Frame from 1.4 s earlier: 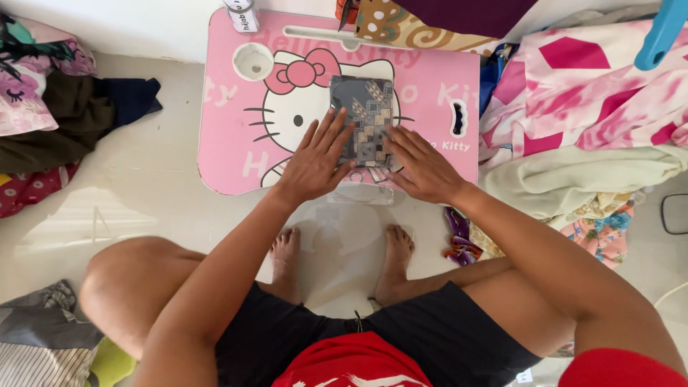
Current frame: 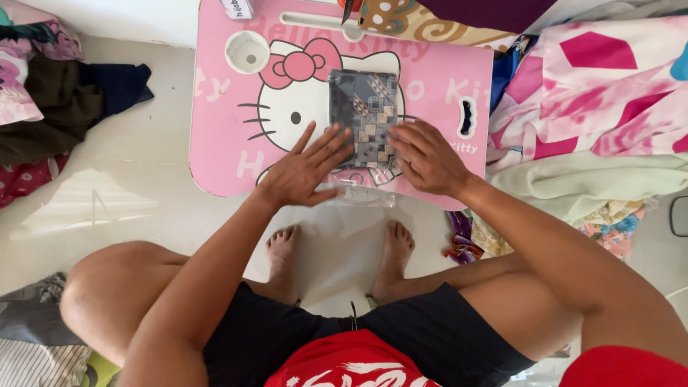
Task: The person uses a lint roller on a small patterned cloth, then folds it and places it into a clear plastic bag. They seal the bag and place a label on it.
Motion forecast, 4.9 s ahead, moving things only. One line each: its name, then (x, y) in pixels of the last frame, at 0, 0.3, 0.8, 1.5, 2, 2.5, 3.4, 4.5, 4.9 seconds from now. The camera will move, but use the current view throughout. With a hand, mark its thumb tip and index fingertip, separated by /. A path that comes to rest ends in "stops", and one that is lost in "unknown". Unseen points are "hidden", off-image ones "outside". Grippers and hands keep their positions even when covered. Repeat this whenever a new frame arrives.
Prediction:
patterned cloth in clear plastic bag: (363, 118) (363, 118) (363, 118) (361, 117) (362, 116) (363, 114) (362, 115) (375, 129) (380, 118)
left hand: (347, 192)/(355, 146) (330, 198)/(337, 168) (325, 184)/(330, 171) (327, 168)/(328, 164) (326, 160)/(325, 156) (327, 152)/(324, 151) (323, 154)/(319, 147) (348, 167)/(353, 160) (348, 119)/(355, 108)
right hand: (397, 161)/(387, 141) (400, 180)/(386, 169) (397, 188)/(390, 174) (398, 170)/(393, 166) (398, 163)/(398, 157) (401, 152)/(408, 140) (400, 153)/(386, 151) (396, 174)/(398, 166) (404, 119)/(416, 114)

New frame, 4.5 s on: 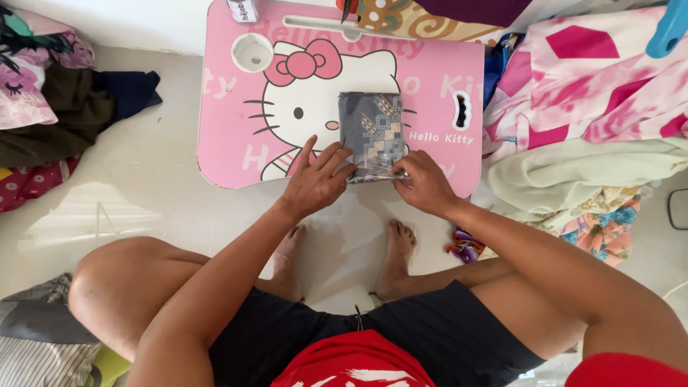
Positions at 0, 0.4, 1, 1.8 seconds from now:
patterned cloth in clear plastic bag: (372, 137) (376, 122) (365, 129) (367, 137)
left hand: (348, 174)/(352, 167) (346, 127)/(352, 116) (346, 90)/(340, 104) (364, 130)/(362, 101)
right hand: (394, 181)/(395, 172) (398, 125)/(410, 120) (387, 82)/(391, 77) (372, 137)/(371, 106)

